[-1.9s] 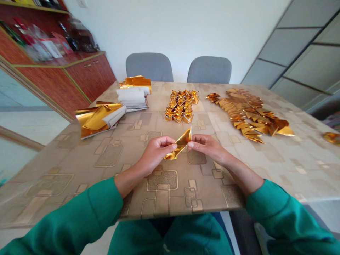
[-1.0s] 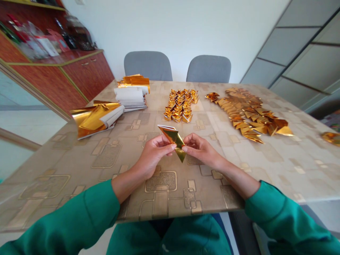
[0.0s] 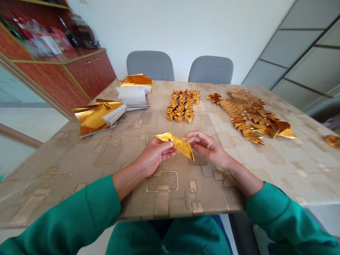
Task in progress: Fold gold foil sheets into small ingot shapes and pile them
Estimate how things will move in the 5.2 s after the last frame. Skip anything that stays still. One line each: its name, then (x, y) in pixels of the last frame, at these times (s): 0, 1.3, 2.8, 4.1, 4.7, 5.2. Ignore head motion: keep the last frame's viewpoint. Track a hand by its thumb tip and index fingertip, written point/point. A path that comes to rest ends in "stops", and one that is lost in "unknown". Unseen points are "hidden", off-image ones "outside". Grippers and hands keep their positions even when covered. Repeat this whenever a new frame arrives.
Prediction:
left hand: (176, 143)/(174, 142) (180, 147)/(178, 144) (181, 147)/(181, 149) (183, 150)/(181, 148) (180, 145)/(178, 144) (180, 147)/(178, 145)
right hand: (192, 146)/(186, 139) (184, 150)/(187, 155) (179, 151)/(186, 154) (179, 152)/(187, 148) (181, 148)/(186, 153) (182, 146)/(189, 153)

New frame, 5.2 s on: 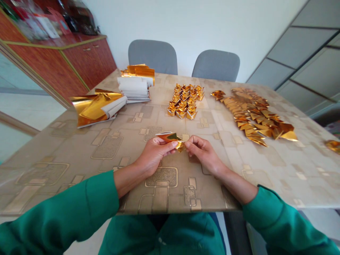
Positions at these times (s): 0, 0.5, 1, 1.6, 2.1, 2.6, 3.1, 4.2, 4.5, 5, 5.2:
gold foil sheet being folded into an ingot: (173, 140) (173, 138) (174, 139) (176, 139) (178, 137) (182, 136) (179, 136) (181, 139) stops
left hand: (182, 143)/(179, 142) (181, 142)/(178, 140) (181, 143)/(175, 138) (181, 142)/(174, 136) (175, 138)/(162, 127) (180, 148)/(183, 142) (175, 137)/(173, 137) (176, 137)/(171, 139) (177, 141)/(175, 140) (183, 143)/(179, 144) (182, 142)/(180, 143)
right hand: (184, 143)/(190, 150) (180, 148)/(187, 153) (183, 144)/(187, 153) (185, 142)/(191, 150) (188, 140)/(192, 149) (190, 138)/(193, 147) (185, 144)/(185, 134) (192, 136)/(185, 133) (189, 152)/(184, 149) (184, 145)/(187, 150) (185, 144)/(189, 147)

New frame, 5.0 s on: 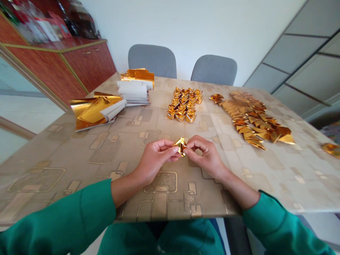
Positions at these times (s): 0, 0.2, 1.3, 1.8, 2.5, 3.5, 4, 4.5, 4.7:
gold foil sheet being folded into an ingot: (181, 146) (181, 146) (182, 147) (183, 149) (183, 153) (184, 152) (179, 145) stops
left hand: (182, 147)/(178, 148) (182, 147)/(180, 148) (183, 149)/(180, 150) (184, 150)/(182, 152) (185, 152)/(183, 151) (185, 152)/(183, 155) (179, 145)/(175, 147) (180, 145)/(177, 146) (181, 147)/(179, 148)
right hand: (184, 149)/(187, 154) (184, 148)/(188, 151) (184, 151)/(187, 152) (185, 153)/(191, 153) (184, 156)/(191, 158) (180, 156)/(187, 151) (184, 152)/(188, 151) stops

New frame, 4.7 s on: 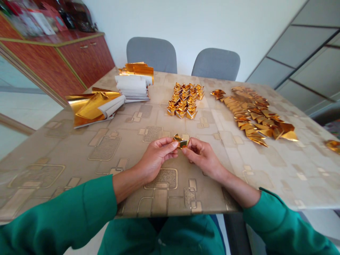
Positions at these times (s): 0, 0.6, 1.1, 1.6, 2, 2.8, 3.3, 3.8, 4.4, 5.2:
gold foil sheet being folded into an ingot: (181, 142) (181, 144) (183, 148) (183, 149) (181, 147) (182, 148) (184, 149) (182, 145) stops
left hand: (182, 144)/(179, 145) (182, 144)/(179, 146) (185, 148)/(184, 148) (184, 149)/(184, 150) (183, 145)/(183, 147) (184, 147)/(184, 149) (186, 152)/(185, 154) (181, 146)/(180, 147) stops
right hand: (182, 149)/(189, 155) (184, 146)/(188, 143) (185, 155)/(184, 153) (183, 157)/(183, 157) (183, 153)/(183, 156) (185, 151)/(185, 151) (184, 153)/(187, 149) (181, 153)/(187, 153) (183, 147)/(187, 155) (186, 144)/(188, 156)

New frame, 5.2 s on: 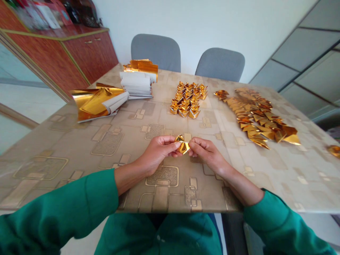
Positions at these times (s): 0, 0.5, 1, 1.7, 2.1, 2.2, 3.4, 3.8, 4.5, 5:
gold foil sheet being folded into an ingot: (182, 145) (183, 143) (183, 145) (184, 145) (187, 139) (187, 138) (192, 156) (191, 153) (192, 153) (189, 152)
left hand: (185, 144)/(184, 147) (184, 143)/(183, 146) (186, 144)/(183, 147) (185, 144)/(182, 148) (183, 141)/(180, 143) (183, 142)/(181, 143) (188, 155)/(185, 154) (188, 151)/(183, 150) (186, 152)/(180, 153) (187, 151)/(181, 150)
right hand: (189, 142)/(190, 155) (183, 151)/(184, 154) (187, 146)/(192, 153) (187, 147)/(189, 152) (191, 142)/(193, 148) (190, 143)/(192, 148) (195, 150)/(197, 157) (193, 148)/(197, 160) (196, 146)/(200, 152) (197, 146)/(201, 155)

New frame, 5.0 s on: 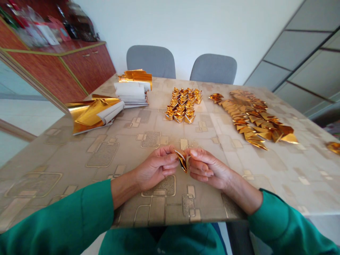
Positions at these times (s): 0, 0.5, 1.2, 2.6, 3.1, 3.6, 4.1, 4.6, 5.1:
gold foil sheet being folded into an ingot: (183, 160) (182, 158) (180, 159) (180, 157) (179, 160) (179, 161) (183, 153) (181, 158) (184, 154)
left hand: (180, 159)/(176, 157) (180, 157)/(178, 148) (178, 155)/(178, 149) (180, 157)/(179, 149) (181, 159)/(180, 151) (181, 157)/(179, 152) (178, 155)/(179, 147) (182, 159)/(181, 151) (182, 162)/(184, 146)
right hand: (191, 153)/(196, 162) (186, 153)/(194, 161) (187, 152)/(192, 160) (185, 152)/(195, 163) (184, 152)/(192, 161) (183, 153)/(191, 163) (186, 148)/(196, 161) (185, 151)/(190, 161) (188, 150)/(195, 157)

